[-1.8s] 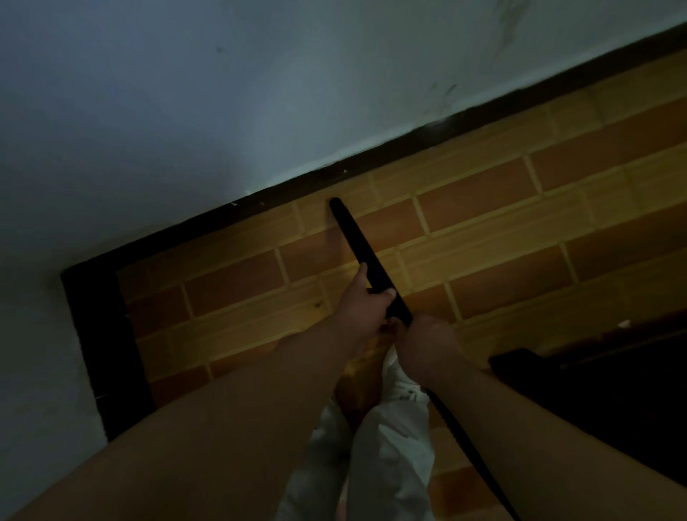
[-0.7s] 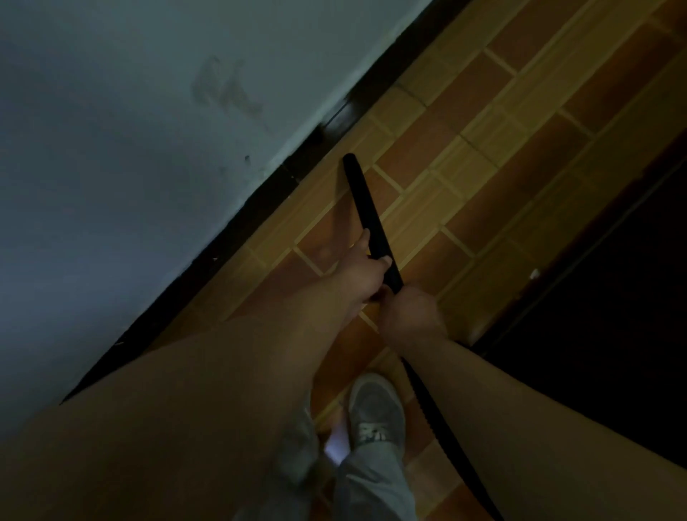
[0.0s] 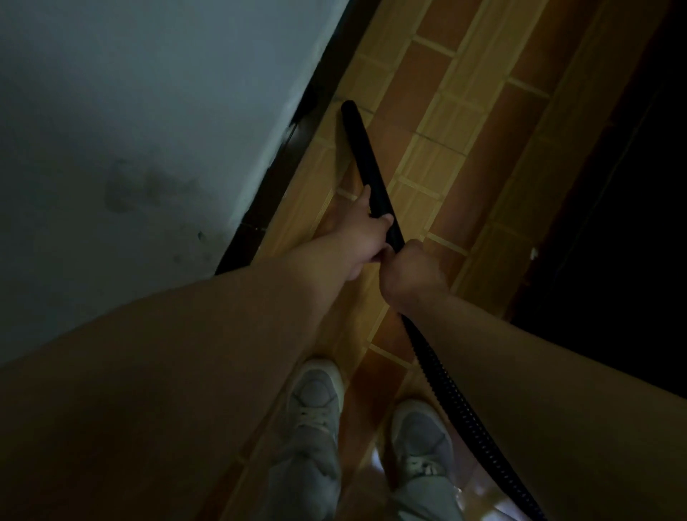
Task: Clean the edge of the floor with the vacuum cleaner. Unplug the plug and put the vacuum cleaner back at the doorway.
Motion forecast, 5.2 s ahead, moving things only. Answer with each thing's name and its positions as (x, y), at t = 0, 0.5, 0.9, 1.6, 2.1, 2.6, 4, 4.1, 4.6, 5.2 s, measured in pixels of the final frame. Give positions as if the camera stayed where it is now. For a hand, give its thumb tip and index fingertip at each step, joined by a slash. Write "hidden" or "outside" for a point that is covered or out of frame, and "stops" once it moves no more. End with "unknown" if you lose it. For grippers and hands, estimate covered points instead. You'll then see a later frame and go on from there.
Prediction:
black vacuum wand with hose: (378, 191) (369, 212) (348, 279) (363, 314) (439, 391) hidden hidden hidden hidden hidden
left hand: (390, 217)/(365, 185) (383, 242)/(359, 207) (372, 313)/(341, 277) (389, 358)/(357, 312) outside/(407, 418) unknown
right hand: (387, 241)/(400, 256) (380, 265)/(390, 280) (373, 345)/(381, 358) (393, 395)/(407, 399) outside unknown

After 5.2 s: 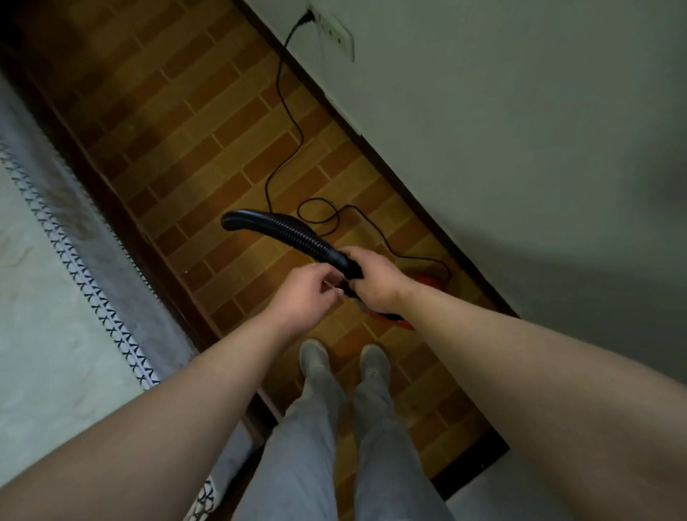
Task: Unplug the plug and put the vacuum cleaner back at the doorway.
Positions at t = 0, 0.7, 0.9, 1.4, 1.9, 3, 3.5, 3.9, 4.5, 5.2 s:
black vacuum wand with hose: (341, 269) (442, 335) (444, 347) (429, 323) (421, 333) (386, 339) (382, 343) (376, 342) (379, 345) (400, 331)
left hand: (341, 291)/(343, 281) (388, 325)/(393, 312) (394, 333)/(398, 325) (389, 326)/(391, 313) (377, 323)/(382, 312) (366, 317)/(372, 313) (366, 321)/(367, 317) (364, 324)/(369, 319) (365, 325)/(371, 320) (365, 317)/(375, 310)
right hand: (353, 284)/(337, 256) (404, 326)/(405, 320) (410, 340)/(414, 320) (407, 321)/(415, 292) (408, 304)/(408, 304) (409, 330)/(421, 319) (398, 339)/(415, 320) (390, 338)/(414, 319) (393, 340)/(415, 319) (407, 331)/(399, 337)

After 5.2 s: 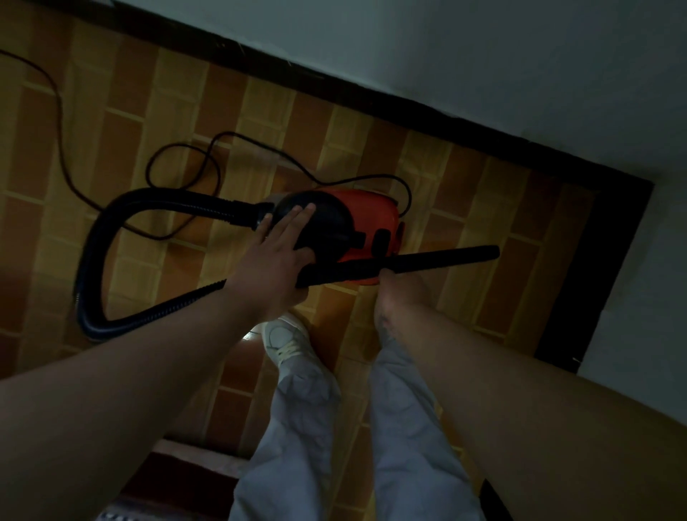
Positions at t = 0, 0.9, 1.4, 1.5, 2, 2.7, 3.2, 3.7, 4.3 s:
black vacuum wand with hose: (376, 267) (382, 281) (387, 293) (391, 297) (394, 287) (357, 304) stops
left hand: (303, 291)/(313, 267) (309, 321)/(315, 268) (313, 332)/(319, 306) (315, 322)/(324, 297) (320, 320)/(325, 293) (292, 326)/(286, 298) unknown
right hand: (383, 266)/(376, 282) (370, 271)/(362, 277) (373, 289)/(374, 288) (379, 293)/(379, 291) (381, 290)/(378, 287) (354, 309)/(352, 313) unknown

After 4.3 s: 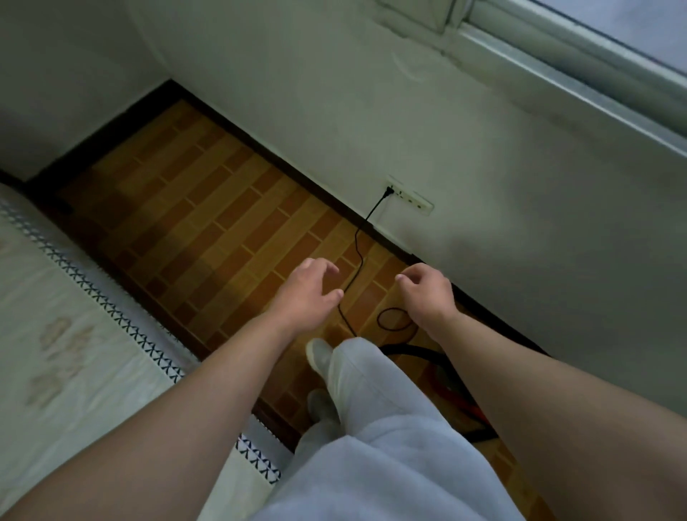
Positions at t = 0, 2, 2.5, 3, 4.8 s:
black power cord with plug: (360, 263) (382, 198) (382, 199) (382, 202) (373, 322)
right hand: (402, 273)/(402, 272) (381, 193)/(384, 197) (383, 199)/(380, 199) (381, 205)/(375, 203) (381, 325)/(379, 325)

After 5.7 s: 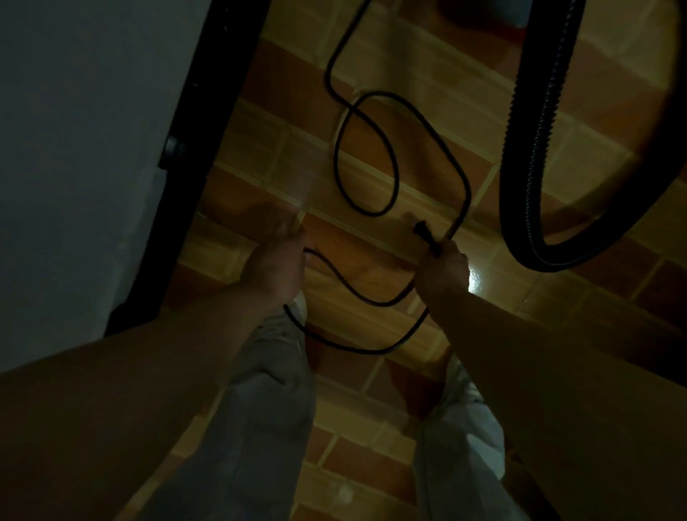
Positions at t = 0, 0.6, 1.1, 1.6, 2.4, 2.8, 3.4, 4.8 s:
black power cord with plug: (397, 252) (371, 213) (379, 195) (451, 203) (463, 243) (543, 288) (575, 289) hidden
left hand: (305, 249)/(307, 245) (348, 205)/(350, 190) (388, 192)/(384, 162) (417, 185)/(383, 181) (470, 126)/(459, 173) (441, 148)/(448, 175) (435, 191)/(458, 196) unknown
right hand: (428, 247)/(429, 245) (406, 224)/(400, 220) (385, 210)/(386, 214) (532, 189)/(512, 213) (444, 253)/(424, 225) (458, 289)/(510, 323) (588, 283)/outside unknown

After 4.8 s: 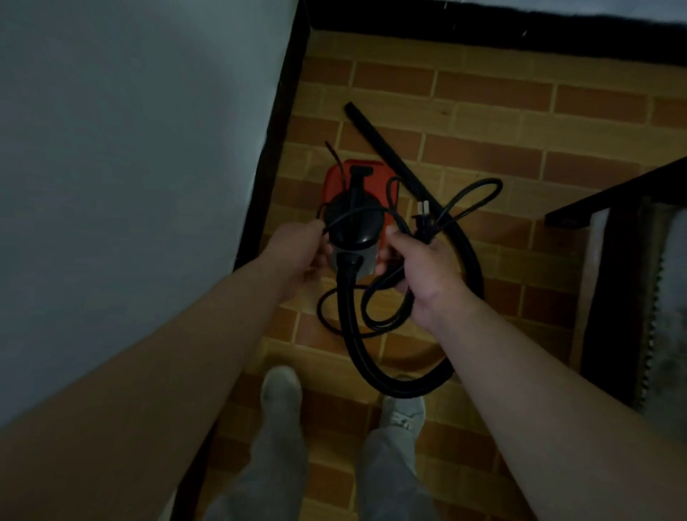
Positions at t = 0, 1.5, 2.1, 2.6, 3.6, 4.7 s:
red and black vacuum cleaner body: (357, 215) (358, 218) (362, 243) (328, 256) (370, 333) (416, 322)
black power cord with plug: (408, 252) (402, 247) (408, 250) (394, 262) (397, 343) (436, 345)
left hand: (324, 232)/(332, 240) (344, 226)/(355, 222) (374, 238)/(369, 229) (338, 252)/(337, 245) (383, 312)/(382, 325) (409, 256)/(411, 254)
right hand: (386, 232)/(383, 242) (387, 227)/(389, 235) (400, 235)/(396, 237) (378, 248)/(376, 254) (381, 329)/(386, 327) (417, 326)/(433, 310)

